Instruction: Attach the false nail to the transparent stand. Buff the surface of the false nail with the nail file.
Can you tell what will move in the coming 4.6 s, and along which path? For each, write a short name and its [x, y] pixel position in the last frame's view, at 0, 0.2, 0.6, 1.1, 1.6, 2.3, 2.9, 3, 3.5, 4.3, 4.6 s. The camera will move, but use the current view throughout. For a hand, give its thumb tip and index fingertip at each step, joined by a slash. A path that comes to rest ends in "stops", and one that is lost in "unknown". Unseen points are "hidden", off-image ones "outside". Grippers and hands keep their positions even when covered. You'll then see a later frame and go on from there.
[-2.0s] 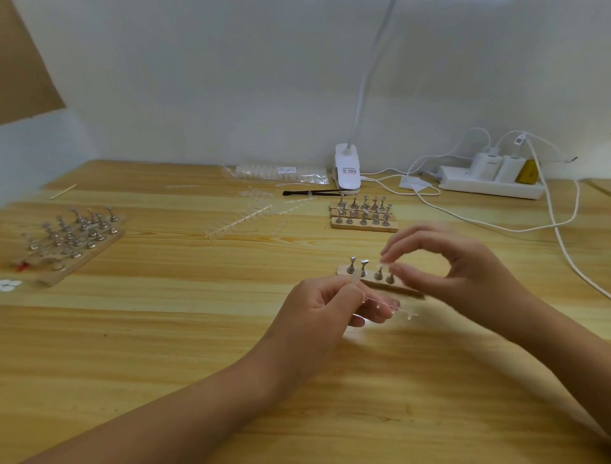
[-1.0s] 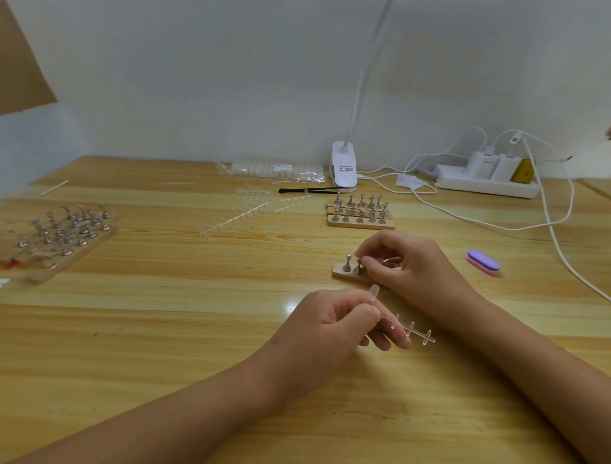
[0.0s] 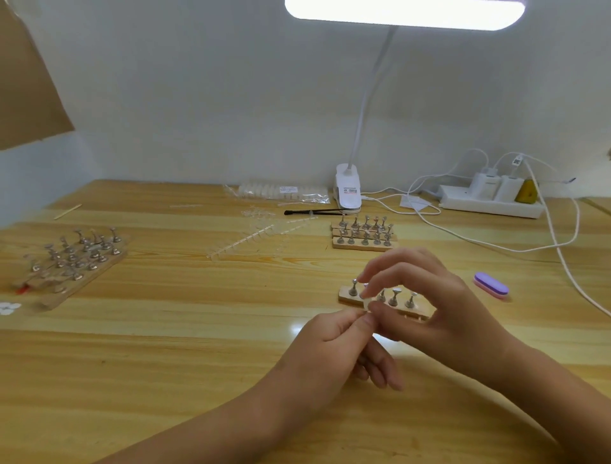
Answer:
wooden nail stand base strip: [386, 304] [386, 304] [386, 304] [386, 304] [386, 304] [386, 304] [385, 307] [385, 307] [383, 307] [414, 366] [414, 366]
pink and purple nail buffer: [492, 285] [492, 285] [492, 285] [492, 285] [492, 285] [492, 285] [492, 285] [492, 285] [492, 285] [479, 278] [476, 276]
clear plastic nail tip strip: hidden hidden [353, 271] [298, 226] stops
clear false nail: [368, 305] [364, 309] [390, 273] [378, 275] [362, 289] [367, 283] [362, 292] [363, 293] [361, 295] [401, 281] [401, 281]
small metal nail holder: [353, 288] [353, 288] [353, 288] [353, 288] [353, 288] [353, 288] [361, 305] [361, 306] [360, 307] [400, 291] [400, 291]
left hand: [374, 305]/[399, 335] [372, 306]/[393, 333] [346, 274]/[356, 279] [326, 263]/[305, 217] [358, 290]/[365, 290] [346, 295]/[346, 260] [358, 313]/[350, 303] [358, 314]/[349, 303] [357, 313]/[350, 301] [385, 360]/[375, 365] [377, 336]/[380, 312]
right hand: [370, 302]/[364, 297] [365, 307]/[364, 306] [392, 268]/[393, 273] [384, 285]/[376, 277] [370, 292]/[364, 290] [369, 293]/[365, 280] [364, 300]/[359, 289] [360, 302]/[361, 291] [360, 303]/[363, 294] [461, 266]/[461, 242] [461, 279]/[460, 275]

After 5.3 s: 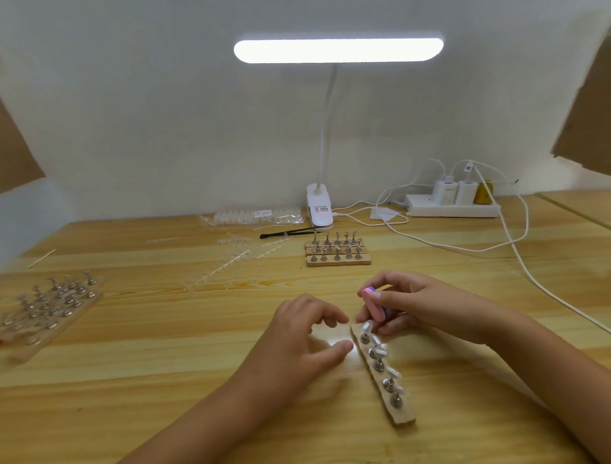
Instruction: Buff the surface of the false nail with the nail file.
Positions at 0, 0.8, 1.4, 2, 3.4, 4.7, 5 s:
pink and purple nail buffer: [374, 304] [377, 281] [353, 290] [354, 293] [346, 304] [336, 325] [340, 311]
clear false nail: [367, 326] [364, 319] [334, 286] [329, 290] [336, 298] stops
small metal nail holder: [366, 337] [366, 333] [334, 298] [328, 295] hidden hidden hidden
left hand: [355, 345]/[353, 323] [365, 325]/[364, 330] [328, 289]/[337, 296] [329, 297]/[335, 279] [332, 301]/[343, 295] stops
right hand: [366, 293]/[356, 294] [379, 275]/[359, 272] [358, 287]/[345, 273] [358, 295]/[345, 274] [352, 303]/[348, 290] [341, 319]/[340, 308] [347, 305]/[345, 296]

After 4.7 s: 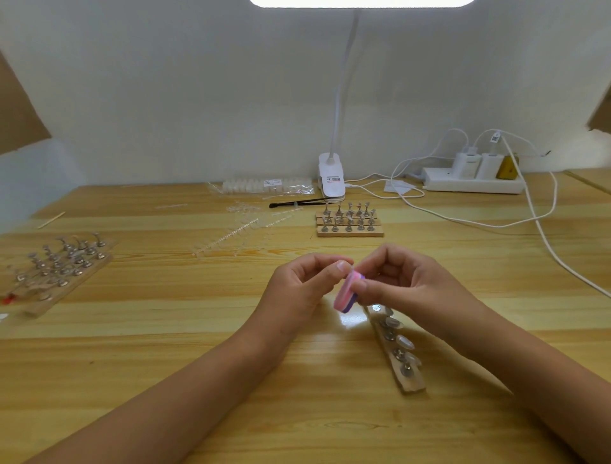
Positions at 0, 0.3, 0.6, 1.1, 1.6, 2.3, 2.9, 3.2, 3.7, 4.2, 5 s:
pink and purple nail buffer: [348, 292] [354, 278] [355, 283] [357, 274] [355, 278] [361, 267] [356, 273] [361, 263] [354, 274] stops
right hand: [355, 286]/[352, 276] [362, 272]/[359, 264] [362, 273]/[359, 267] [366, 268]/[361, 261] [363, 274]/[357, 266] [370, 264]/[363, 255] [367, 267]/[362, 258] [374, 260]/[370, 253] [366, 269]/[364, 261] [366, 269]/[361, 260] [365, 270]/[356, 262]

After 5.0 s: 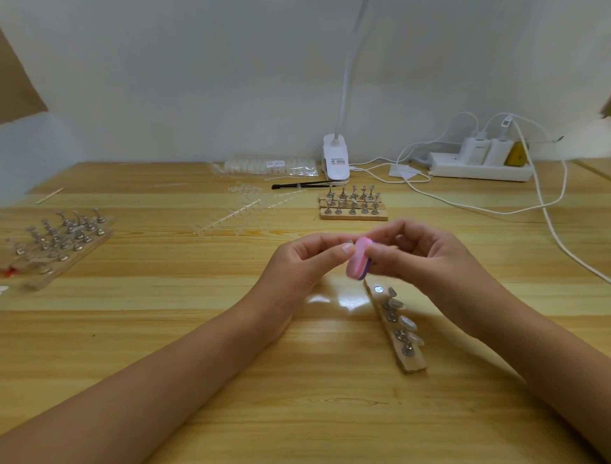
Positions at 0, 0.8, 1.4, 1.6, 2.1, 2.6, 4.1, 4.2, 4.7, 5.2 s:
pink and purple nail buffer: [360, 258] [373, 237] [362, 252] [361, 250] [366, 242] [347, 261] [405, 210] [402, 212] [393, 223] [394, 221]
clear false nail: [352, 247] [352, 240] [352, 243] [351, 242] [348, 240] [345, 238] hidden hidden hidden [381, 281]
small metal nail holder with clear tip: [388, 302] [388, 302] [388, 302] [388, 302] [388, 302] [388, 302] [388, 302] [388, 302] [385, 303] [367, 281]
left hand: [352, 249]/[361, 242] [353, 245]/[362, 238] [354, 247]/[364, 241] [353, 245]/[361, 240] [346, 243]/[355, 239] [344, 242]/[351, 239] [378, 294]/[384, 279] [384, 293]/[389, 280] [382, 295]/[378, 285] [375, 283]/[368, 274]
right hand: [371, 249]/[361, 242] [390, 233]/[378, 222] [375, 247]/[361, 239] [375, 247]/[363, 238] [380, 240]/[371, 231] [362, 255]/[359, 248] [422, 201]/[416, 200] [419, 203]/[412, 201] [409, 212]/[401, 211] [413, 210]/[404, 209]

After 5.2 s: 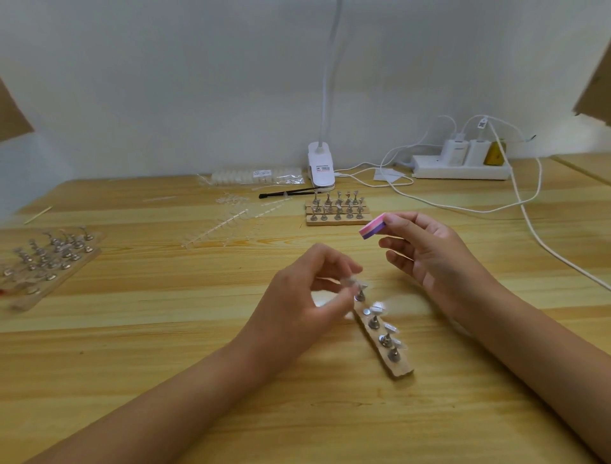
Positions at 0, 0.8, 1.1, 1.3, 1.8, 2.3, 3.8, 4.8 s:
pink and purple nail buffer: [373, 226] [355, 243] [346, 254] [347, 254] [348, 243] [344, 254] [349, 255] [346, 260]
small metal nail holder with clear tip: [348, 285] [327, 253] [330, 257] [332, 257] [331, 257] [331, 255] [335, 257] hidden
left hand: [356, 287]/[348, 278] [322, 244]/[336, 249] [331, 253]/[336, 247] [327, 254]/[334, 247] [325, 257]/[334, 250] [330, 253]/[333, 248] [332, 256]/[337, 248] [335, 257]/[346, 247]
right hand: [389, 215]/[383, 214] [371, 233]/[356, 227] [359, 247]/[346, 236] [356, 249]/[345, 237] [364, 236]/[355, 227] [355, 248]/[346, 238] [358, 248]/[344, 236] [354, 253]/[340, 238]

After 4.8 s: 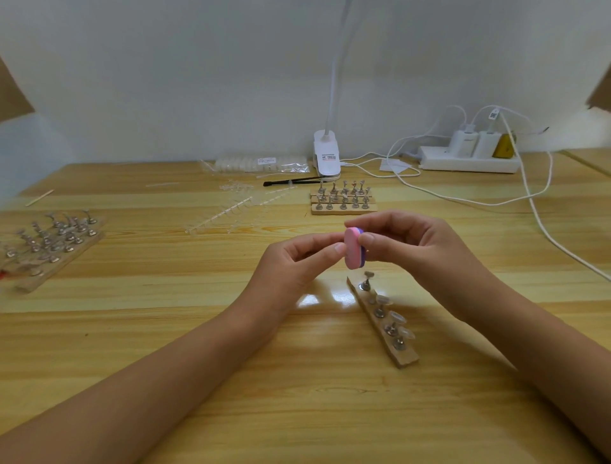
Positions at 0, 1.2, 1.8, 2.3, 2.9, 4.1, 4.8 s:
pink and purple nail buffer: [354, 248] [410, 250] [408, 252] [411, 246] [406, 249] [402, 259] [405, 254]
small metal nail holder with clear tip: hidden [353, 246] [351, 250] [351, 250] [350, 248] [357, 258] [356, 247]
left hand: [343, 245]/[354, 235] [354, 261]/[356, 246] [351, 264]/[347, 262] [351, 261]/[350, 254] [353, 259]/[350, 254] [349, 260]/[339, 239] [357, 245]/[368, 253]
right hand: [362, 241]/[348, 226] [357, 245]/[359, 238] [354, 253]/[350, 245] [359, 247]/[353, 235] [356, 253]/[348, 240] [352, 261]/[349, 256] [353, 252]/[350, 245]

